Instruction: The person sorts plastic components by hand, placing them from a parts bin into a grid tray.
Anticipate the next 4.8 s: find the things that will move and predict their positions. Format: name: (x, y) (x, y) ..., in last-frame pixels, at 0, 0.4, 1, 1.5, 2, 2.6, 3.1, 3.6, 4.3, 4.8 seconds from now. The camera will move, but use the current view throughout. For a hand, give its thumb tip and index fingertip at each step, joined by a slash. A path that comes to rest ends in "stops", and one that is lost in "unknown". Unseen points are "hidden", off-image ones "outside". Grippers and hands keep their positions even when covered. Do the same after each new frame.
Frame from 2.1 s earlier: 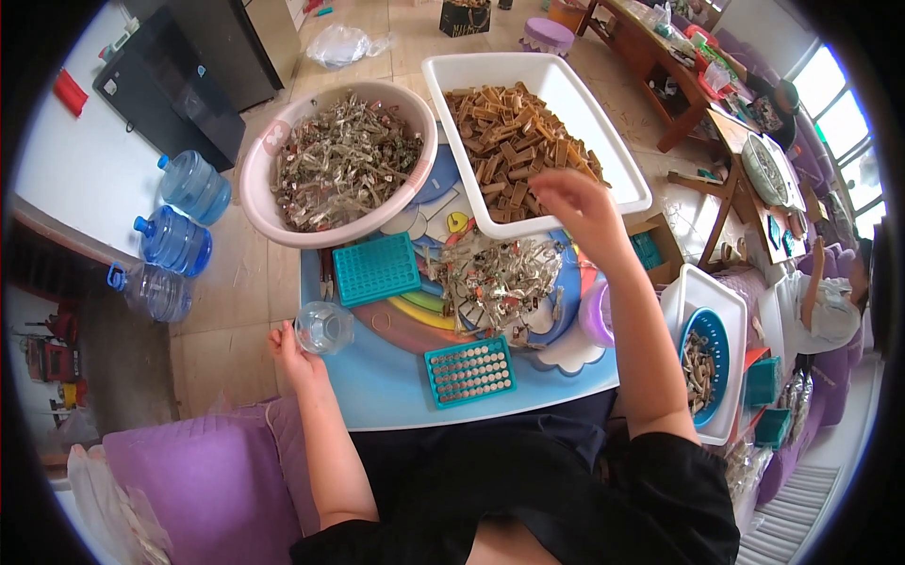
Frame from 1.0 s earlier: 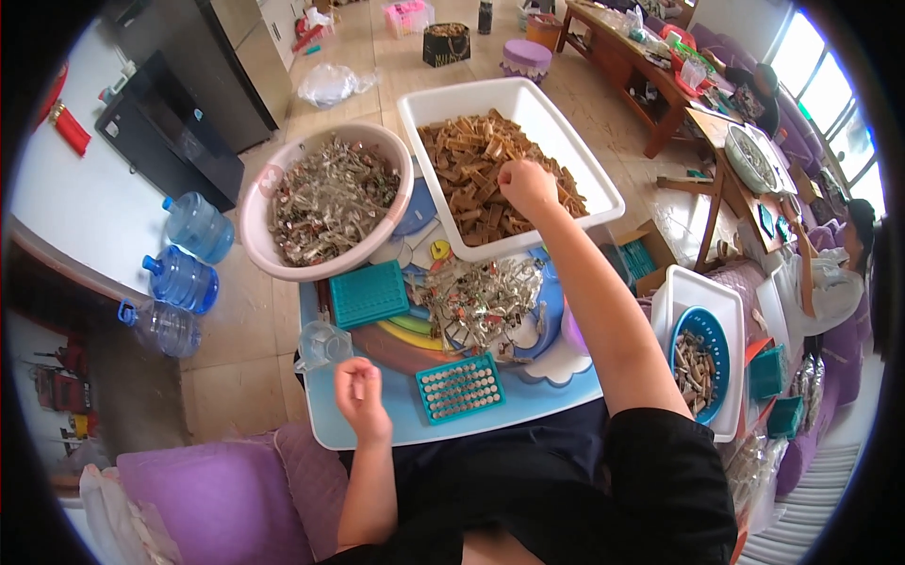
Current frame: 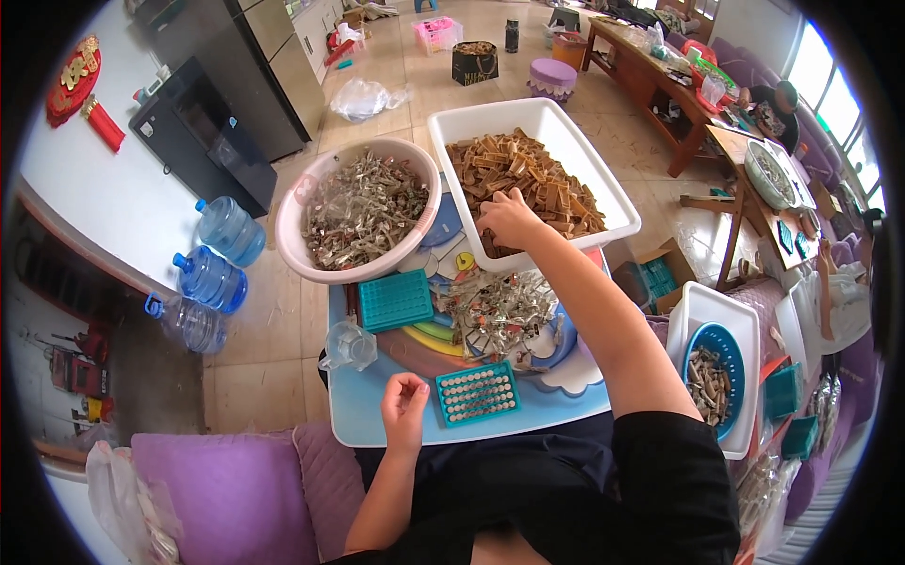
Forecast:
brown plastic casing half: hidden hidden hidden (462, 357) (439, 396) (436, 398) (419, 398) (442, 397) (476, 398) (476, 402)
small LED wire component: hidden hidden hidden hidden hidden (508, 276) (531, 345) (548, 363) (504, 384) (505, 394)
left hand: (426, 385)/(421, 383) (425, 385)/(421, 384) (425, 384)/(422, 385) (442, 375)/(441, 353) (425, 385)/(437, 369) (425, 389)/(440, 378) (412, 389)/(425, 380) (437, 393)/(451, 386) (501, 388)/(506, 379) (491, 404)/(497, 394)
right hand: (495, 240)/(486, 235) (504, 243)/(499, 243) (502, 255)/(496, 252) (464, 345)/(474, 336) (481, 317)/(482, 303) (513, 270)/(515, 260) (536, 347)/(538, 332) (557, 363)/(554, 357) (514, 394)/(521, 372) (517, 394)/(518, 380)

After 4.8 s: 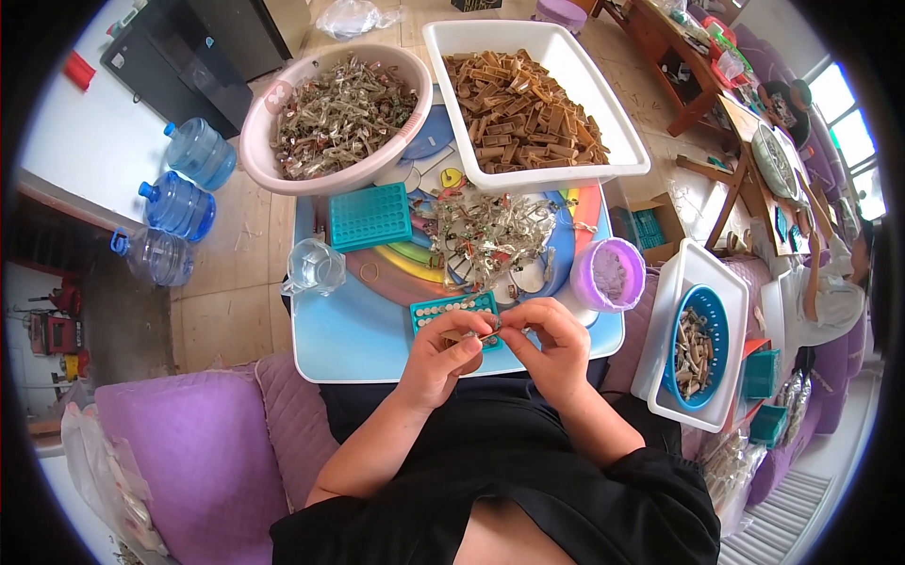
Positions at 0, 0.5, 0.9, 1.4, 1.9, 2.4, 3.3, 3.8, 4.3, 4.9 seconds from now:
brown plastic casing half: (457, 339) (447, 347) (447, 342) (443, 343) (448, 328) (447, 335) (461, 330) (473, 335) (482, 325) (497, 335)
small LED wire component: (491, 332) (485, 340) (483, 339) (479, 344) (460, 337) (456, 339) (467, 342) (477, 344) hidden hidden
left hand: (475, 342)/(482, 331) (468, 355)/(474, 349) (471, 348)/(474, 342) (466, 341)/(469, 339) (445, 334)/(449, 303) (454, 350)/(451, 314) (458, 330)/(461, 305) (468, 336)/(471, 313) (474, 324)/(480, 298) (479, 320)/(490, 318)
right hand: (504, 333)/(507, 317) (498, 343)/(496, 326) (500, 341)/(498, 330) (497, 349)/(497, 338) (472, 342)/(469, 339) (472, 348)/(476, 346) (474, 342)/(489, 332) (482, 351)/(488, 323) (508, 350)/(509, 310) (514, 352)/(521, 312)

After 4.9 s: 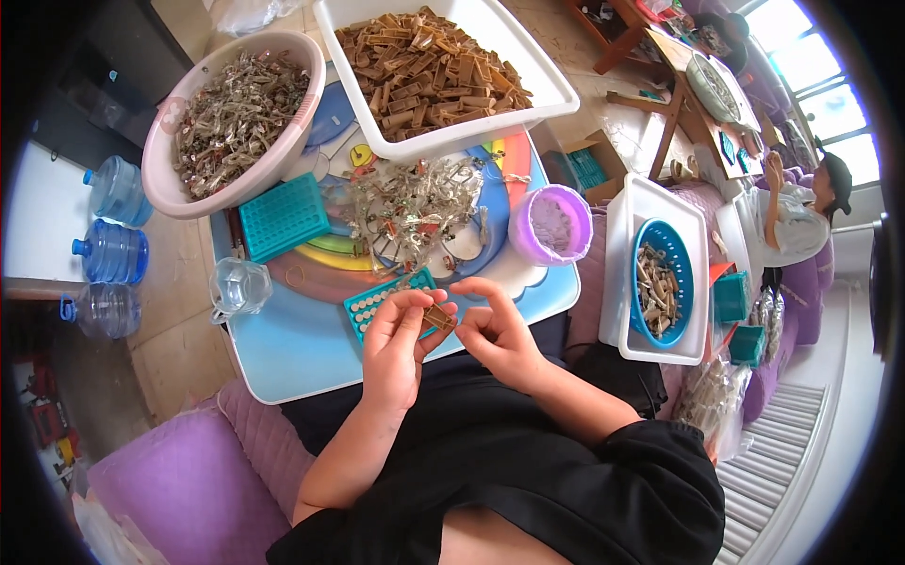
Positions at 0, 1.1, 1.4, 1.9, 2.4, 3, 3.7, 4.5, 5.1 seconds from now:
brown plastic casing half: (438, 318) (405, 317) (404, 318) (392, 321) (365, 319) (348, 324) (347, 322) (383, 325) (406, 323)
small LED wire component: hidden hidden hidden hidden (397, 346) (381, 351) (362, 359) (383, 367) hidden
left hand: (415, 306)/(427, 302) (410, 324)/(392, 311) (404, 324)/(386, 314) (375, 314)/(381, 295) (345, 311)/(350, 290) (329, 320)/(336, 295) (331, 320)/(336, 294) (372, 321)/(375, 295) (393, 313)/(402, 292)
right hand: (462, 332)/(460, 287) (433, 339)/(421, 300) (428, 341)/(416, 308) (418, 342)/(404, 327) (676, 388)/(550, 482) (796, 534)/outside (432, 291)/(427, 278) (391, 318)/(378, 306) (411, 317)/(395, 306)

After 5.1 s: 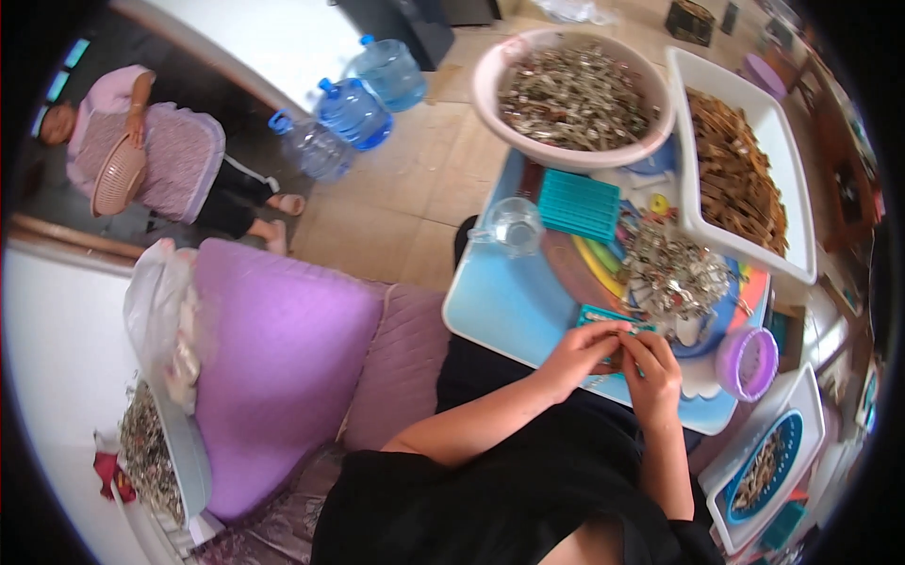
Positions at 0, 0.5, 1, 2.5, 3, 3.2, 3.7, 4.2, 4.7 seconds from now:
left hand: (615, 339)/(628, 328) (620, 339)/(634, 327) (614, 330)/(628, 321) (623, 323)/(636, 318) (607, 324)/(621, 319) (611, 336)/(621, 326) (616, 356)/(623, 328) (623, 372)/(638, 339) (603, 349)/(617, 330)
right hand: (628, 352)/(627, 335) (636, 347)/(637, 339) (626, 342)/(623, 335) (654, 350)/(655, 347) (640, 352)/(644, 345) (637, 353)/(644, 344) (627, 355)/(633, 343) (636, 362)/(635, 328) (633, 335)/(627, 313)

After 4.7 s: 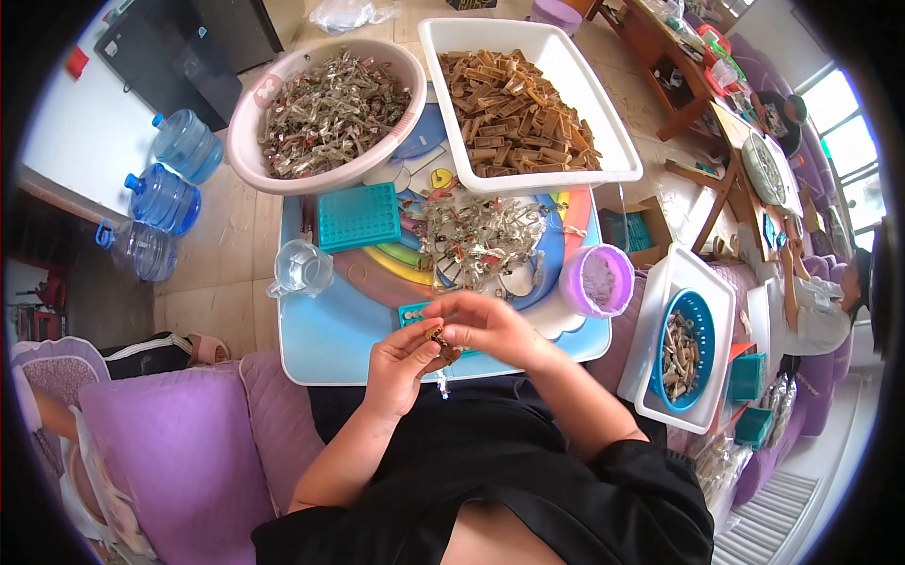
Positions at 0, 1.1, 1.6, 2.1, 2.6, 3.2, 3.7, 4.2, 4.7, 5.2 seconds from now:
brown plastic casing half: (443, 346) (432, 341) (450, 339) (451, 331) (444, 335) (461, 344) (464, 338) (463, 334) (466, 343) (458, 341)
small LED wire component: (443, 383) (426, 377) (440, 381) (452, 376) (437, 382) (458, 378) hidden hidden hidden (490, 375)
brown plastic casing cover: hidden (533, 163) (468, 327) (472, 323) (474, 324) (475, 345) (471, 338) (468, 332) (470, 342) (458, 337)
left hand: (430, 345)/(437, 321) (419, 334)/(429, 310) (431, 329)/(450, 306) (438, 331)/(444, 300) (420, 328)/(438, 303) (461, 357)/(464, 321) (478, 355)/(473, 317) (472, 347)/(473, 316) (474, 348)/(469, 324) (457, 350)/(451, 316)
right hand: (448, 322)/(436, 302) (533, 204)/(531, 197) (478, 333)/(464, 307) (476, 333)/(476, 312) (488, 328)/(481, 294) (476, 368)/(485, 343) (471, 356)/(478, 333) (464, 354)/(463, 332) (456, 356)/(451, 319) (480, 357)/(475, 325)

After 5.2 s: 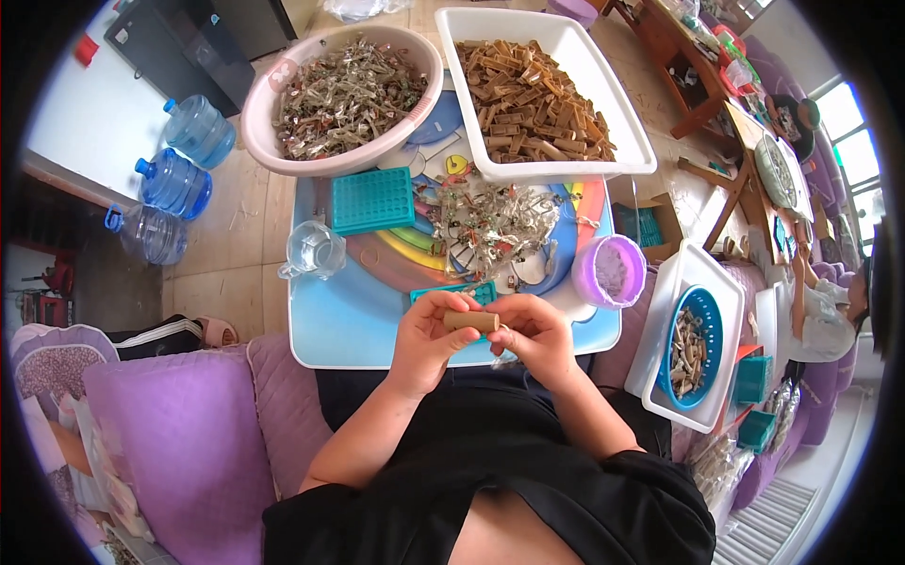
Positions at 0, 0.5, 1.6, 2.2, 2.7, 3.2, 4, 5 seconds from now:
brown plastic casing half: (471, 323) (488, 327) (461, 334) (471, 317) (470, 311) (490, 315) (495, 322) hidden
small LED wire component: (502, 359) (491, 361) (468, 369) hidden hidden hidden hidden hidden
brown plastic casing cover: (471, 319) (490, 325) (464, 334) (474, 317) (473, 310) (491, 315) (496, 323) hidden
left hand: (469, 332)/(465, 298) (488, 342)/(487, 314) (484, 346)/(479, 341) (485, 330)/(493, 304) (498, 317)/(503, 310) (499, 328)/(511, 310) (506, 334)/(512, 315) (415, 315)/(426, 307)
right hand: (492, 341)/(488, 309) (478, 336)/(478, 303) (589, 263)/(592, 257) (589, 278)/(584, 262) (516, 328)/(519, 320) (513, 327)/(521, 312) (515, 330)/(522, 318) (629, 290)/(626, 283)

